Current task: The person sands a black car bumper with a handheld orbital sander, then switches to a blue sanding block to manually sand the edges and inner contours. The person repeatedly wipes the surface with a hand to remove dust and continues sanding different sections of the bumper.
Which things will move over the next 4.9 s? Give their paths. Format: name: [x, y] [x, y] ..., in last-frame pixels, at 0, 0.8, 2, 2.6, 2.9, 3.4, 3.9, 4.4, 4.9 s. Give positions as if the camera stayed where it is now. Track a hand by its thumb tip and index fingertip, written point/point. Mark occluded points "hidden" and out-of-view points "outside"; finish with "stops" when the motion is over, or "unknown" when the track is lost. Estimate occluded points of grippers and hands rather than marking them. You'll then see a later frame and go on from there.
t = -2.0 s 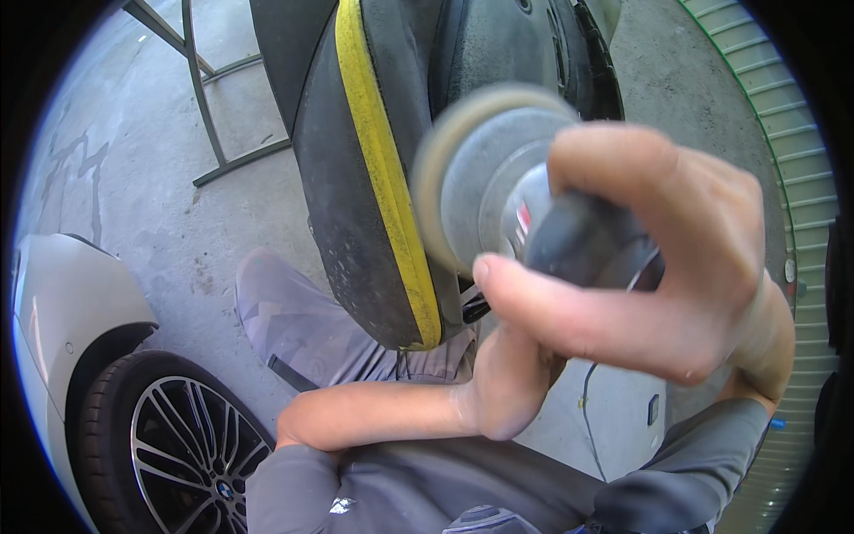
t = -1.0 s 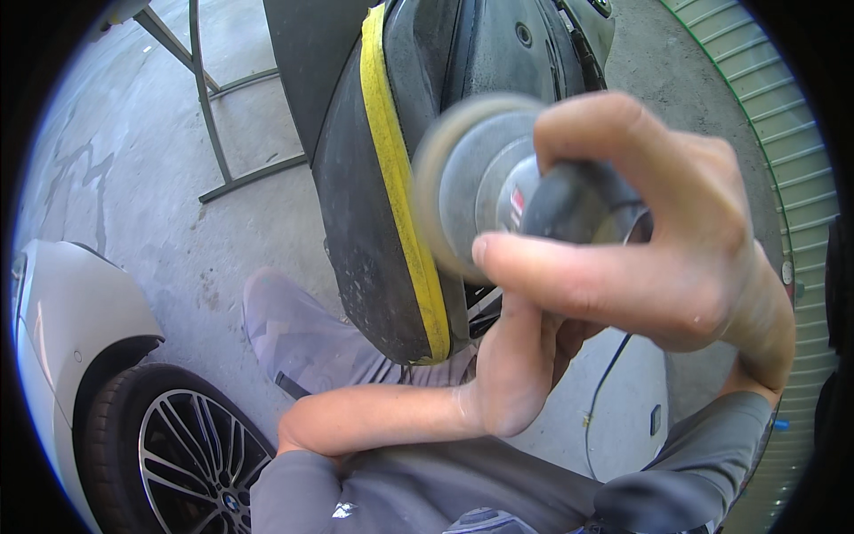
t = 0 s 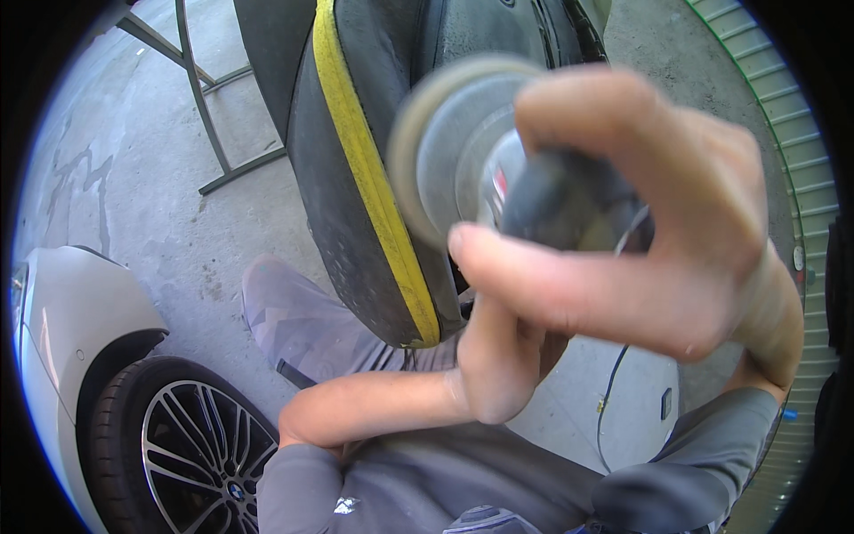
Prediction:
grey pneumatic orbital sander: [520, 174] [517, 146] [501, 61] [507, 174] [518, 248] [516, 184] [516, 185] [510, 181] [481, 53]
left hand: [510, 222]/[587, 205] [502, 233]/[606, 214] [444, 139]/[601, 102] [482, 249]/[575, 238] [490, 274]/[579, 267] [486, 258]/[575, 267] [484, 257]/[572, 282] [485, 243]/[580, 241] [398, 77]/[603, 56]
right hand: [520, 278]/[485, 243] [531, 259]/[468, 197] [558, 197]/[476, 122] [498, 313]/[491, 259] [544, 327]/[488, 289] [518, 311]/[486, 250] [499, 305]/[480, 248] [514, 297]/[482, 235] [519, 138]/[443, 39]

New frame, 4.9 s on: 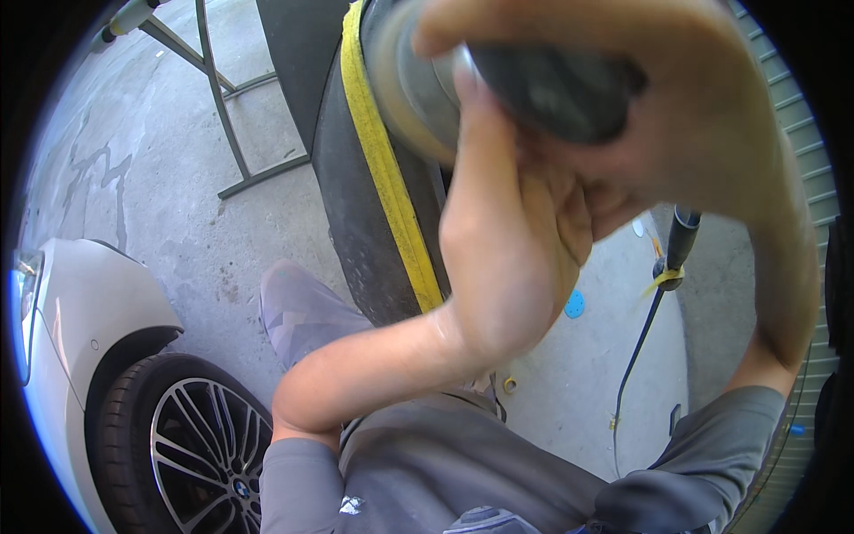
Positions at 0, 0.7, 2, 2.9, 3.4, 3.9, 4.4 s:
grey pneumatic orbital sander: [500, 80] [523, 183] [513, 245] [534, 314] [680, 354] [659, 333] [663, 345]
blue sanding disc with holes: hidden hidden hidden hidden [650, 327] [632, 313] [639, 321]
left hand: [427, 100]/[610, 78] [524, 251]/[607, 253] [493, 283]/[583, 261] [543, 361]/[591, 352] [394, 298]/[436, 230] [431, 370]/[465, 318] [350, 147]/[377, 55]
right hand: [533, 157]/[470, 70] [536, 268]/[474, 213] [547, 319]/[491, 295] [567, 370]/[536, 356] [656, 376]/[730, 335] [642, 352]/[688, 316] [648, 363]/[695, 328]

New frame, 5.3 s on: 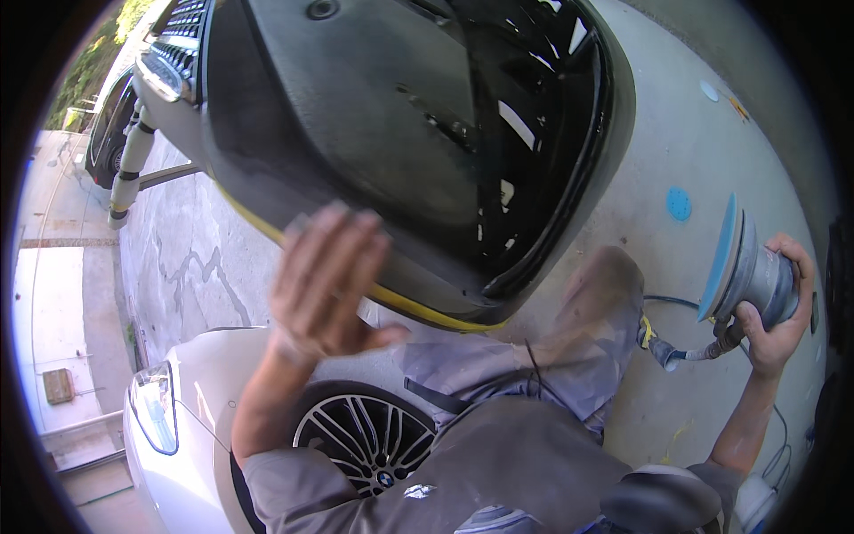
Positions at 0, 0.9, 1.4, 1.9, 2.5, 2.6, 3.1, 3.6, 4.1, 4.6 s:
grey pneumatic orbital sander: [753, 274] [740, 242] [739, 234] [735, 236] [753, 239] [761, 237] [753, 253] [737, 260] [704, 266] [661, 294]
blue sanding disc with holes: [718, 258] [709, 241] [707, 234] [701, 234] [721, 235] [728, 234] [734, 264] [713, 250] [637, 259] [628, 293]
left hand: [414, 328]/[374, 228] [396, 363]/[305, 259] [257, 256]/[203, 184] [384, 347]/[318, 254] [531, 393]/[547, 366] [547, 378]/[569, 349] [739, 278]/[715, 184] [716, 226]/[693, 201] [632, 246]/[623, 259] [600, 269]/[596, 269]
right hand: [743, 308]/[780, 242] [738, 273]/[748, 208] [739, 266]/[747, 206] [726, 265]/[741, 204] [751, 262]/[754, 203] [758, 263]/[761, 200] [766, 269]/[741, 208] [741, 239]/[724, 217] [701, 263]/[710, 248] [651, 280]/[655, 266]

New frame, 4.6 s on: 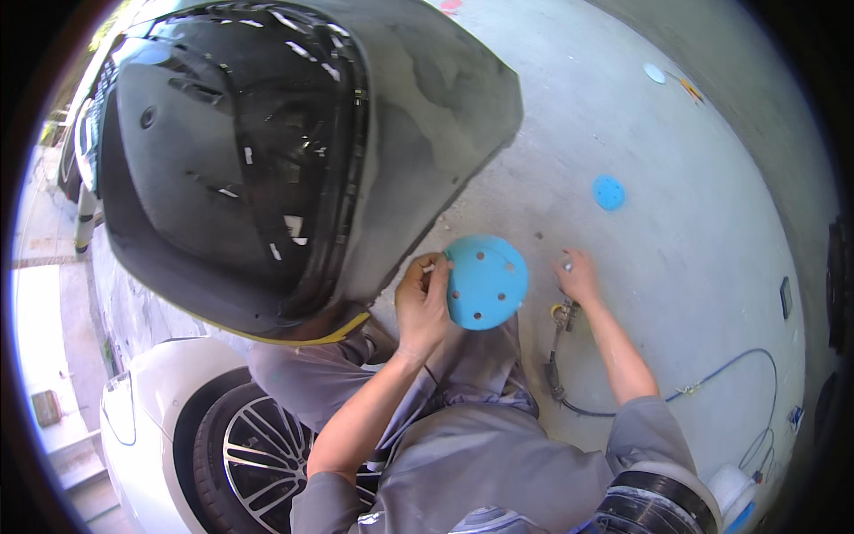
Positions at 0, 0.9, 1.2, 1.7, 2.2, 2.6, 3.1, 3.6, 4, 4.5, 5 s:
blue sanding disc with holes: [483, 282] [456, 164] [425, 125] [413, 79] [414, 85] [435, 106] [423, 64] [435, 62] [400, 28] [440, 221] [416, 257]
left hand: [444, 260]/[447, 259] [444, 281]/[395, 208] [362, 270]/[342, 214] [343, 265]/[346, 229] [342, 257]/[344, 231] [340, 259]/[340, 231] [341, 259]/[341, 233] [345, 263]/[344, 235] [343, 263]/[344, 234] [343, 273]/[337, 231] [426, 388]/[372, 221]
right hand: [556, 263]/[564, 248] [443, 114]/[449, 111] [394, 67]/[422, 63] [368, 48]/[405, 42] [372, 45]/[402, 42] [383, 49]/[410, 47] [355, 21]/[386, 12] [365, 22]/[397, 13] [339, 13]/outside [410, 157]/[425, 163] [404, 187]/[427, 178]

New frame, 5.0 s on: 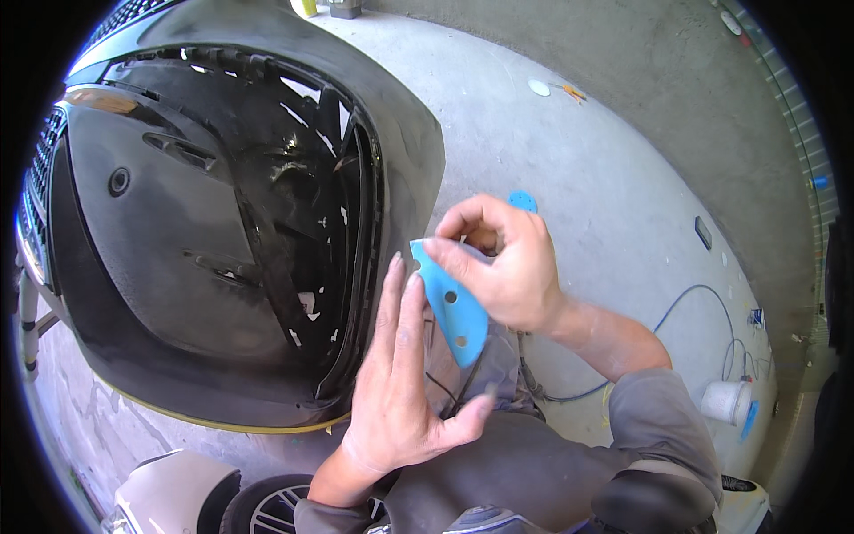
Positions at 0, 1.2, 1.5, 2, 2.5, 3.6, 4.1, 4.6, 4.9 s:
blue sanding disc with holes: [451, 302] [427, 267] [430, 193] [408, 162] [404, 152] [422, 177] [403, 117] [381, 93] [388, 95]
left hand: [498, 397]/[423, 279] [422, 330]/[383, 283] [379, 324]/[346, 275] [360, 326]/[357, 303] [360, 328]/[356, 307] stops
right hand: [430, 247]/[439, 236] [425, 207]/[407, 199] [402, 141]/[407, 134] [382, 124]/[394, 117] [373, 117]/[381, 112] [373, 119]/[382, 110] [344, 88]/[356, 73] [328, 83]/[342, 67] [335, 78]/[349, 65]

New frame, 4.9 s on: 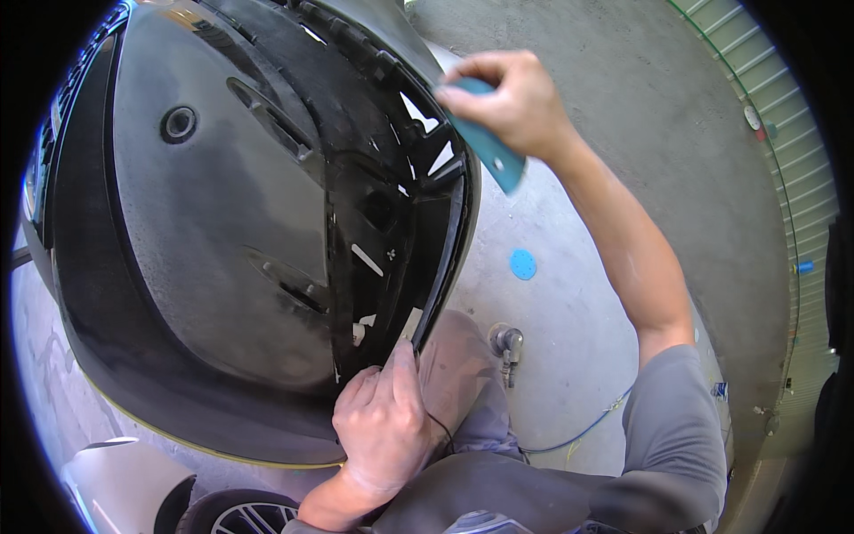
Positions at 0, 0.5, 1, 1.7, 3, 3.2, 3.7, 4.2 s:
blue sanding disc with holes: [487, 140] [481, 124] [500, 223] [493, 204] [453, 339] [461, 299] [476, 254] [483, 245]
right hand: [446, 105]/[453, 95] [437, 89]/[438, 77] [466, 172]/[473, 167] [466, 167]/[472, 163] [442, 280]/[448, 283] [454, 245]/[462, 251] [471, 202]/[476, 208] [466, 192]/[473, 190]

